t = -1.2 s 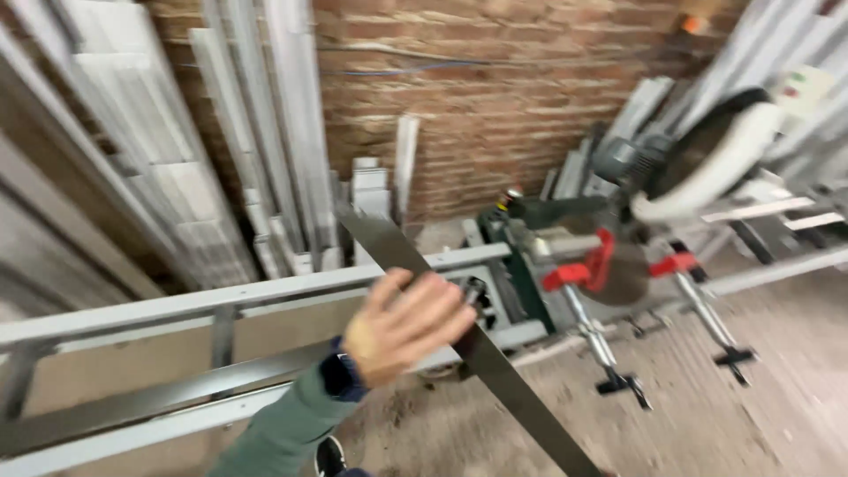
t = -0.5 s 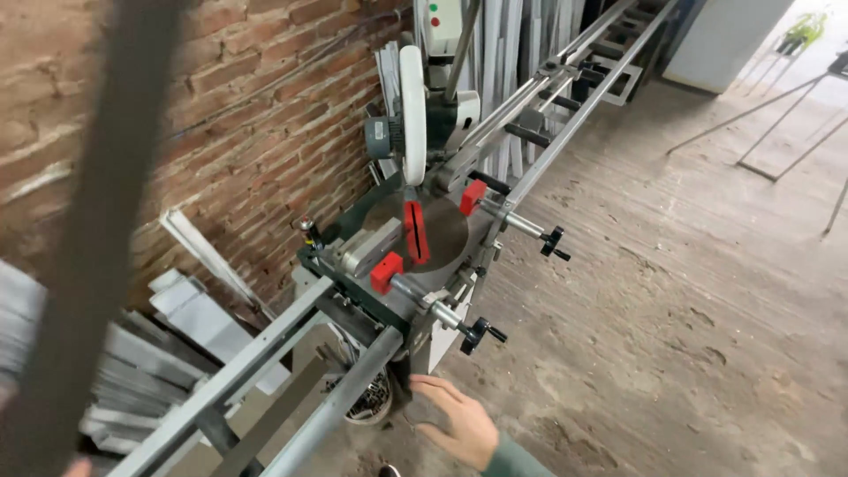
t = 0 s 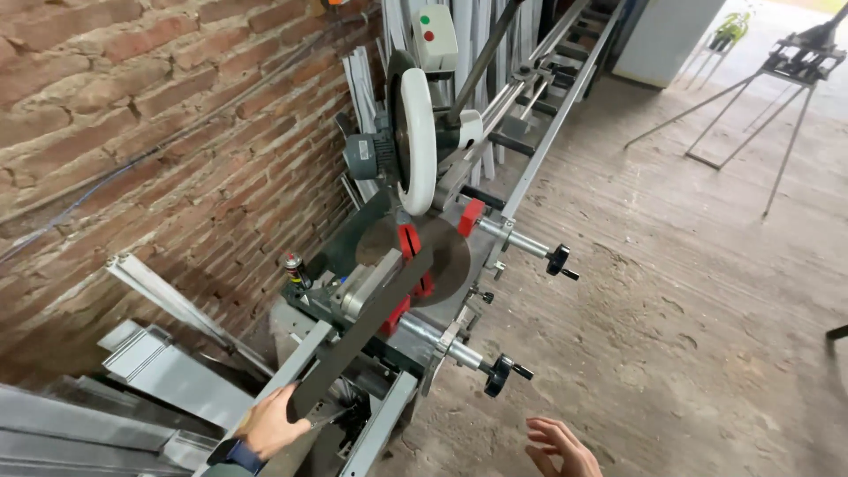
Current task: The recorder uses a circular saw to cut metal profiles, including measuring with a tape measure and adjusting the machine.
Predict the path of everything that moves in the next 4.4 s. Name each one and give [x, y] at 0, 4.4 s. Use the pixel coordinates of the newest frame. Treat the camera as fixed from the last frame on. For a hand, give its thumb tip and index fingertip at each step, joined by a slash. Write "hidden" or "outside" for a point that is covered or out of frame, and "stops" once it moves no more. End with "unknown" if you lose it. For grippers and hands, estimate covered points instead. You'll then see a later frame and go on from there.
left hand: [304, 421]/[295, 379] [364, 335]/[347, 332]

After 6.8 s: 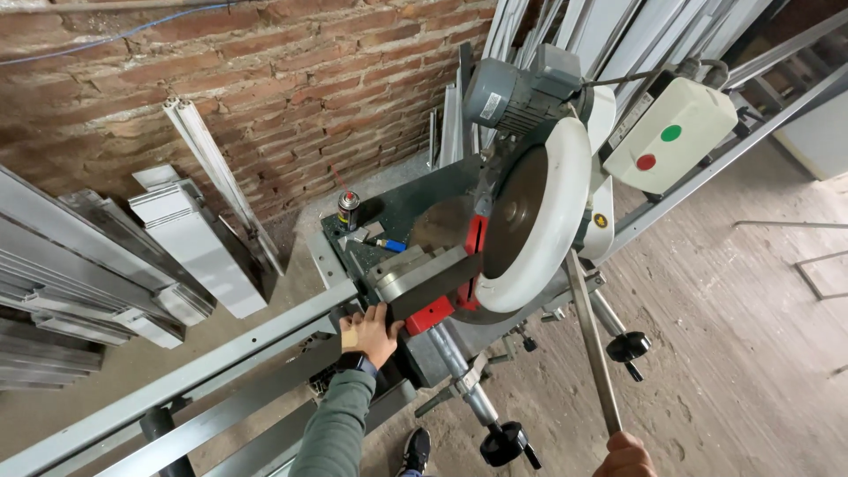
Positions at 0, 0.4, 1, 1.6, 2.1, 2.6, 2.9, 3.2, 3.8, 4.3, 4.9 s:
dark metal profile: [321, 362] [321, 359] [320, 357] [318, 357] [323, 356] [319, 358] [322, 355] [254, 382] [229, 387] outside outside
dark metal profile: [269, 443] [269, 443] [269, 443] [269, 443] [269, 443] [269, 443] [269, 443] [269, 443] [269, 443] [269, 443] outside
circular saw head with white guard and lever: hidden hidden [535, 216] [527, 220] [521, 224] [513, 221] [579, 198] [567, 153] stops
left hand: [398, 322]/[381, 308] [399, 322]/[383, 308] [399, 321]/[382, 305] [397, 322]/[380, 304] [399, 321]/[381, 306] [397, 319]/[380, 302] [399, 319]/[379, 307] [354, 337]/[334, 303] [152, 447]/[153, 414] outside outside

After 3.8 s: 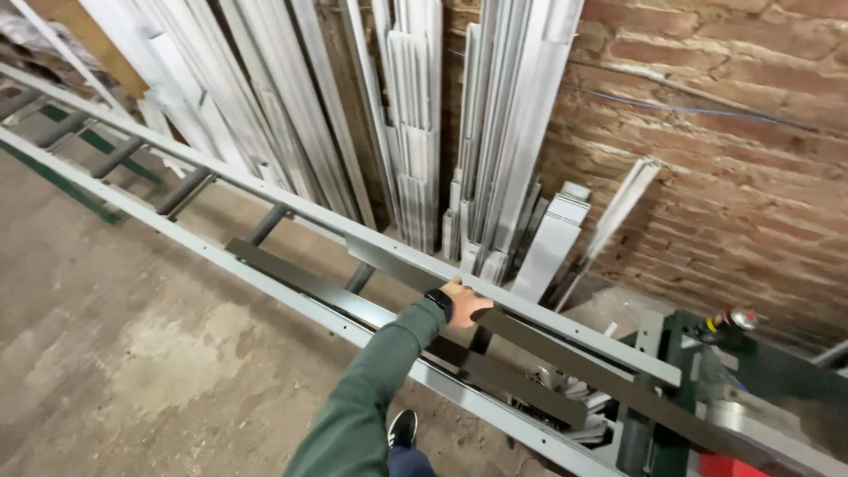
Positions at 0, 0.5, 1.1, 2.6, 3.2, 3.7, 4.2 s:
dark metal profile: [530, 339] [406, 304] [367, 288] hidden hidden [490, 350] [403, 325]
dark metal profile: [382, 321] [382, 321] [404, 343] [554, 353] [569, 370] [575, 363] [556, 359]
left hand: [471, 323]/[487, 308] [353, 299]/[363, 274] [325, 317]/[347, 282] unknown
right hand: [745, 436]/[754, 403] [440, 339]/[454, 315] [420, 359]/[427, 330] [578, 378]/[583, 346] [595, 395]/[599, 365] [611, 394]/[607, 368] [484, 378]/[490, 358]

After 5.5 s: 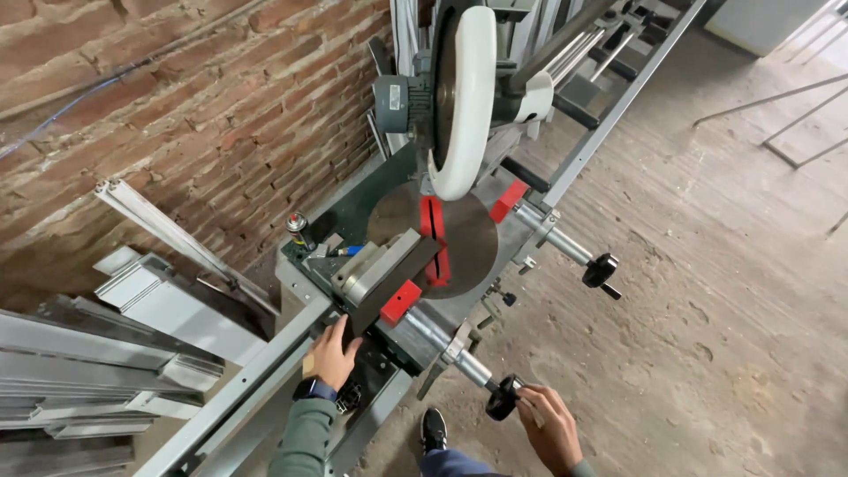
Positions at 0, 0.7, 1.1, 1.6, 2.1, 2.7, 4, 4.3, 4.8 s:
dark metal profile: [326, 358] [334, 348] [335, 348] [336, 347] [332, 353] [330, 356] [328, 353] [318, 369] [319, 374]
circular saw head with white guard and lever: [461, 101] [461, 101] [461, 101] [461, 101] [461, 101] [461, 101] [466, 100] [449, 139] [454, 178]
left hand: [359, 339]/[344, 315] [373, 326]/[354, 309] [379, 320]/[361, 307] stops
right hand: [519, 404]/[522, 392] [516, 400]/[520, 378] [516, 413]/[524, 384] [514, 413]/[522, 381] [511, 414]/[520, 381] [504, 414]/[520, 366] outside outside/[681, 174] [578, 360]/[581, 323]

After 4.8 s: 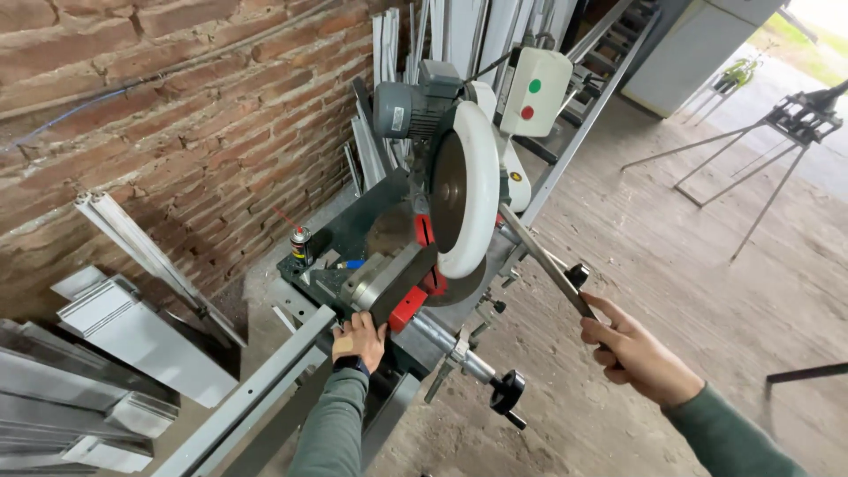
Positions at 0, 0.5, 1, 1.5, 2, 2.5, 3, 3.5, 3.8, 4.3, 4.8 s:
dark metal profile: [322, 380] [322, 375] [326, 365] [332, 355] [341, 343] [345, 339] [333, 346] [320, 362] [314, 367] [284, 430] outside
circular saw head with white guard and lever: [465, 186] [470, 185] [477, 182] [477, 189] [472, 197] [473, 202] [482, 123] [471, 121] stops
right hand: [585, 321]/[580, 298] [581, 326]/[573, 303] [581, 335]/[571, 307] [566, 347]/[563, 317] [553, 362]/[552, 328] [546, 372]/[547, 337] [688, 21]/[663, 51] [560, 234]/[568, 211] [508, 402]/[512, 371] [348, 400]/[330, 360] outside/[127, 461]

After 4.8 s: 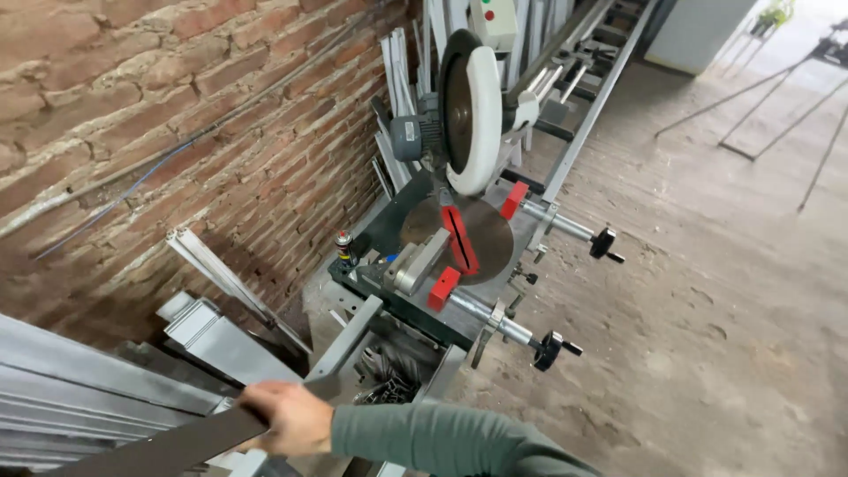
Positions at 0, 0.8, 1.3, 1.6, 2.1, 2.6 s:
dark metal profile: [166, 450] [350, 372] [357, 376] [343, 394] [374, 349] [373, 344]
screw clamp with red jaw and black handwheel: [496, 319] [496, 319] [510, 312] [507, 313] [508, 309] [511, 301]
left hand: [124, 458]/[99, 455] [361, 378]/[348, 362] [367, 380]/[354, 364] [359, 386]/[342, 383] [408, 316]/[395, 315] [411, 309]/[397, 313]
right hand: [239, 455]/[238, 414] [540, 397]/[537, 385] [570, 355]/[566, 349] [561, 348]/[558, 340] [547, 351]/[543, 343] [545, 350]/[540, 343]

